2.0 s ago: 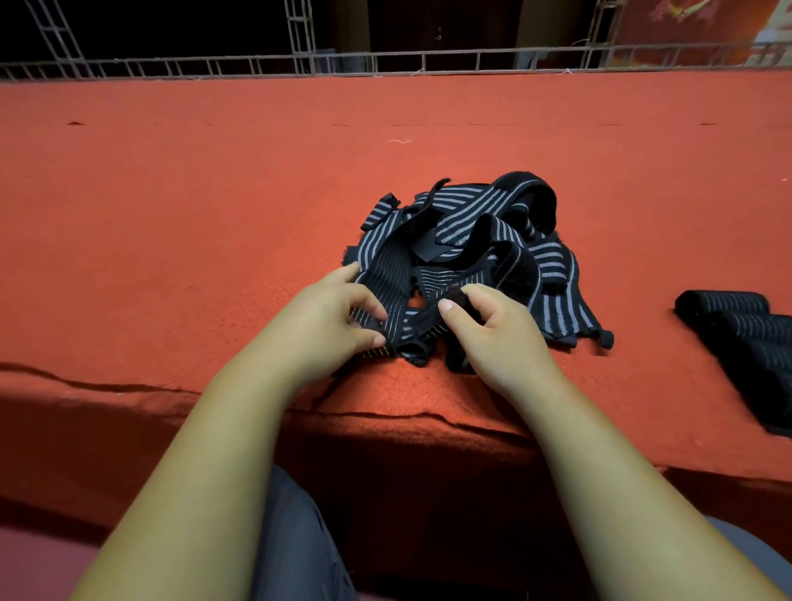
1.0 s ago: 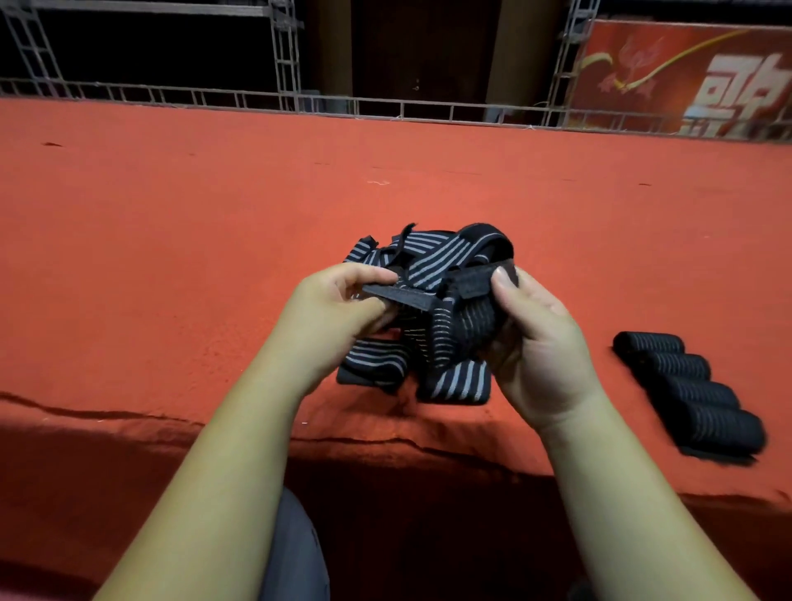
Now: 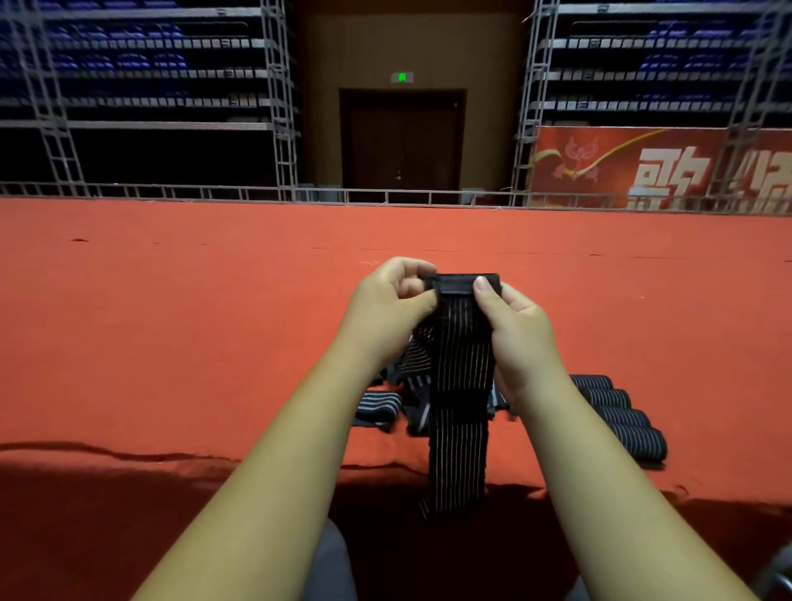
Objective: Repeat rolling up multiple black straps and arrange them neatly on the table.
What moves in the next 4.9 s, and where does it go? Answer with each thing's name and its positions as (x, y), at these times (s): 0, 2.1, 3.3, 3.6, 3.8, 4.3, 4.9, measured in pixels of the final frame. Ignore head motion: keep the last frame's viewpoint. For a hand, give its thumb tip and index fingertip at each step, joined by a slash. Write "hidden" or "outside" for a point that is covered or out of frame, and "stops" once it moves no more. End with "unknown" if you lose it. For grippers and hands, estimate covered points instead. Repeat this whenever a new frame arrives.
black strap with thin white stripes: (460, 378) (498, 427) (461, 427) (460, 430) (460, 427) (437, 422) (432, 429)
left hand: (435, 297)/(435, 278) (428, 428)/(455, 383) (442, 353)/(459, 356) (449, 348)/(462, 357) (451, 355)/(455, 373) (410, 338)/(412, 341) (415, 363)/(424, 357)
right hand: (475, 283)/(455, 286) (487, 358)/(468, 363) (479, 359)/(463, 363) (476, 356)/(464, 368) (475, 353)/(470, 377) (434, 378)/(414, 399) (441, 382)/(438, 385)

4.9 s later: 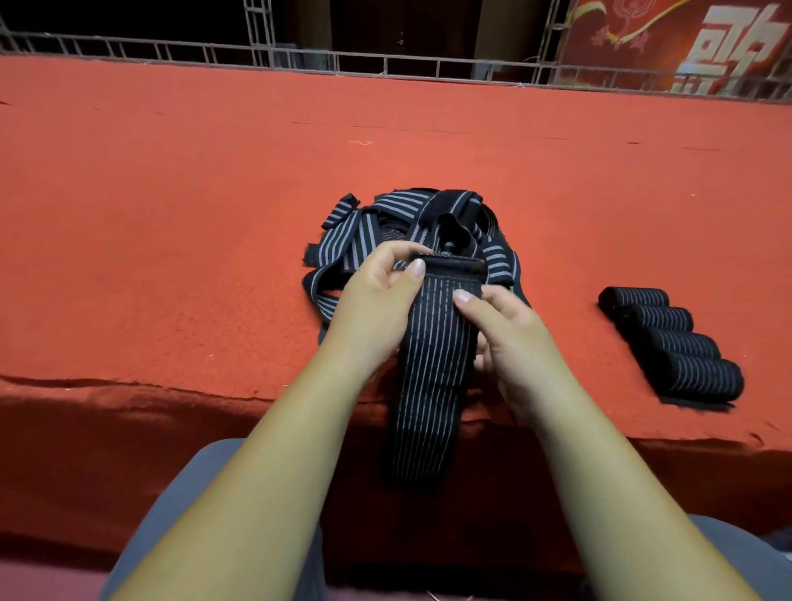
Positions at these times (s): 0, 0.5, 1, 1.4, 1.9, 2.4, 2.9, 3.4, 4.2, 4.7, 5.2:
left hand: (417, 269)/(429, 261) (442, 281)/(457, 272) (444, 284)/(456, 271) (437, 282)/(446, 274) (439, 269)/(443, 299) (428, 288)/(438, 280) (432, 277)/(440, 273) (436, 300)/(439, 279) (439, 295)/(437, 272) (446, 287)/(447, 281) (438, 284)/(444, 299)
right hand: (453, 297)/(447, 300) (486, 295)/(476, 271) (485, 295)/(476, 281) (484, 291)/(476, 269) (474, 302)/(466, 284) (472, 293)/(458, 285) (468, 294)/(463, 280) (477, 291)/(459, 289) (482, 282)/(478, 269) (482, 300)/(467, 281) (475, 289)/(482, 265)

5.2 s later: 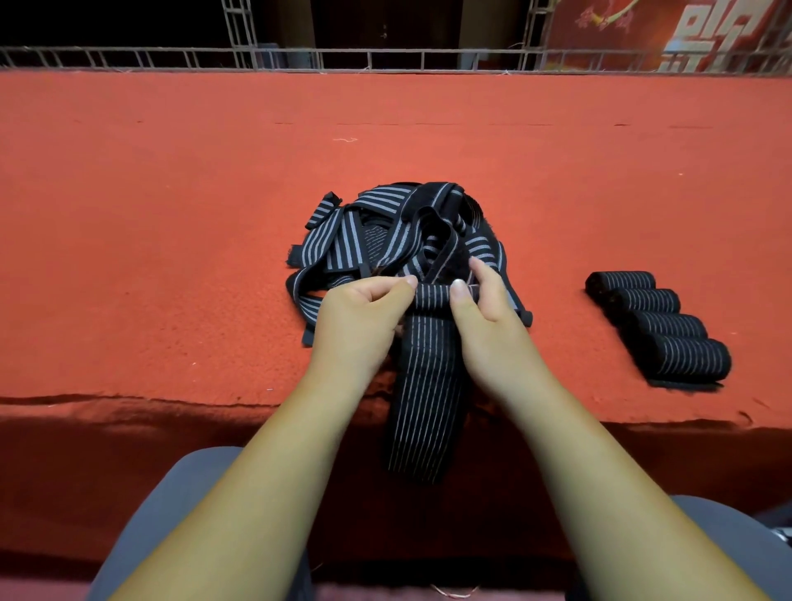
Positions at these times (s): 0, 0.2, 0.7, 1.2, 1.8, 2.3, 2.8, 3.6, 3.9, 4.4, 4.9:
black strap with thin white stripes: (429, 362) (428, 360) (431, 362) (433, 356) (437, 358) (433, 352) (438, 353) (434, 341) (439, 333) (440, 330) (439, 311)
left hand: (415, 278)/(423, 294) (425, 284)/(427, 275) (428, 317)/(431, 289) (432, 306)/(426, 276) (434, 314)/(428, 289) (427, 308)/(428, 286) (431, 292)/(451, 290) (423, 282)/(432, 300) (433, 300)/(431, 287) (430, 312)/(433, 287) (428, 304)/(425, 278)
right hand: (453, 281)/(461, 257) (460, 281)/(451, 278) (463, 270)/(443, 291) (468, 277)/(449, 276) (464, 271)/(446, 288) (465, 279)/(448, 279) (463, 285)/(452, 277) (460, 289)/(451, 288) (468, 284)/(455, 284) (468, 281)/(453, 285) (455, 280)/(445, 285)

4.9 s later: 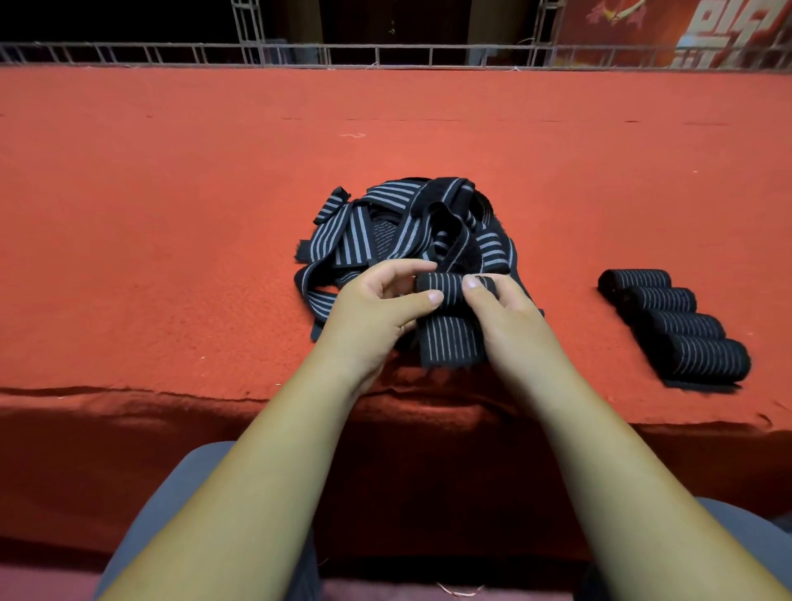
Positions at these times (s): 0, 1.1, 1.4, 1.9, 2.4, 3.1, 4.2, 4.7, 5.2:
black strap with thin white stripes: (450, 307) (461, 298) (499, 290) (600, 265) (641, 269) (646, 265) (660, 272) stops
black strap with thin white stripes: hidden hidden hidden hidden hidden hidden (383, 232) (383, 232) (352, 265)
left hand: (440, 299)/(437, 273) (457, 313)/(445, 276) (496, 311)/(491, 263) (612, 285)/(602, 262) (649, 269)/(648, 268) (610, 268)/(609, 268) (400, 273)/(384, 243) (332, 263)/(322, 262) (361, 285)/(362, 252)
right hand: (467, 275)/(457, 281) (483, 294)/(471, 275) (534, 269)/(517, 269) (673, 249)/(655, 242) (701, 295)/(690, 274) (709, 274)/(716, 237) (427, 261)/(393, 236) (417, 273)/(392, 268) (418, 280)/(392, 275)

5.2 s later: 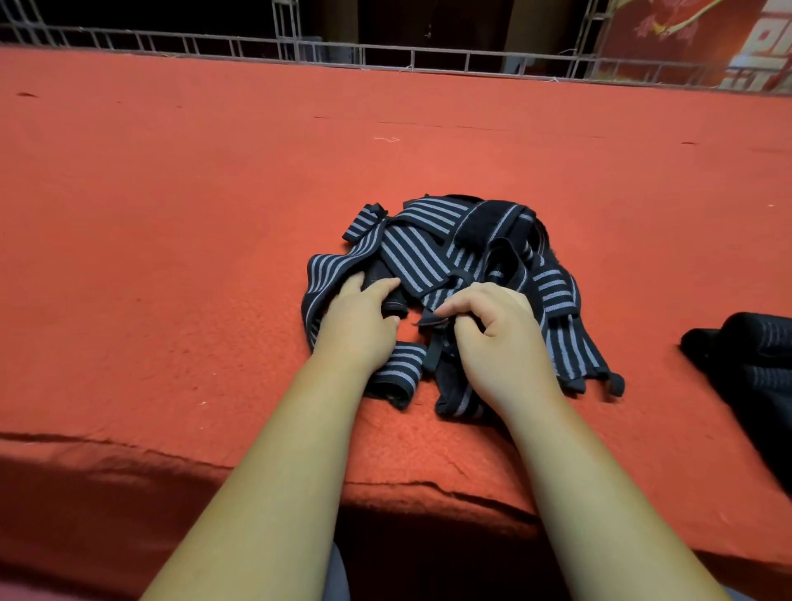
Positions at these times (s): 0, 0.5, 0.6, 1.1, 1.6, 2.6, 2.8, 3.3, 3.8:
black strap with thin white stripes: (386, 295) (410, 285) (404, 298) (387, 298) (479, 396) (475, 442) (480, 430) (453, 416) (489, 437)
left hand: (395, 319)/(398, 281) (390, 254)/(391, 286) (393, 249)/(410, 261) (363, 215)/(397, 255) (442, 257)/(424, 307) (454, 291)/(480, 303) (469, 301)/(493, 313) (387, 258)/(393, 271) (467, 395)/(520, 392)
right hand: (469, 326)/(438, 319) (443, 318)/(447, 259) (426, 319)/(447, 248) (408, 336)/(438, 312) (463, 337)/(447, 366) (509, 333)/(517, 317) (519, 325)/(506, 319) (509, 317)/(514, 354) (534, 379)/(512, 386)

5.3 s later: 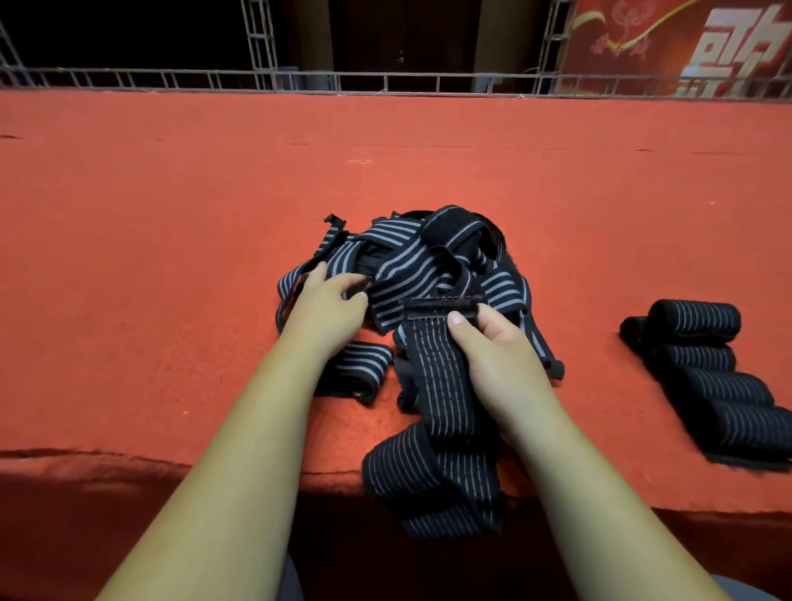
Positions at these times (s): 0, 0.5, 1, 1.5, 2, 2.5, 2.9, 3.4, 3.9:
black strap with thin white stripes: (365, 266) (363, 270) (357, 304) (361, 320) (341, 272) (345, 275) (355, 319) (352, 296) (365, 313)
left hand: (363, 295)/(363, 277) (371, 277)/(355, 310) (375, 283)/(371, 288) (385, 305)/(394, 302) (319, 237)/(333, 232) (327, 239)/(364, 248) (349, 247)/(381, 259) (311, 244)/(338, 244) (349, 260)/(351, 261)
right hand: (450, 309)/(435, 315) (438, 315)/(427, 330) (425, 324)/(408, 294) (414, 332)/(396, 324) (440, 329)/(453, 350) (461, 307)/(428, 269) (431, 330)/(398, 304) (437, 314)/(408, 309) (464, 321)/(439, 296)

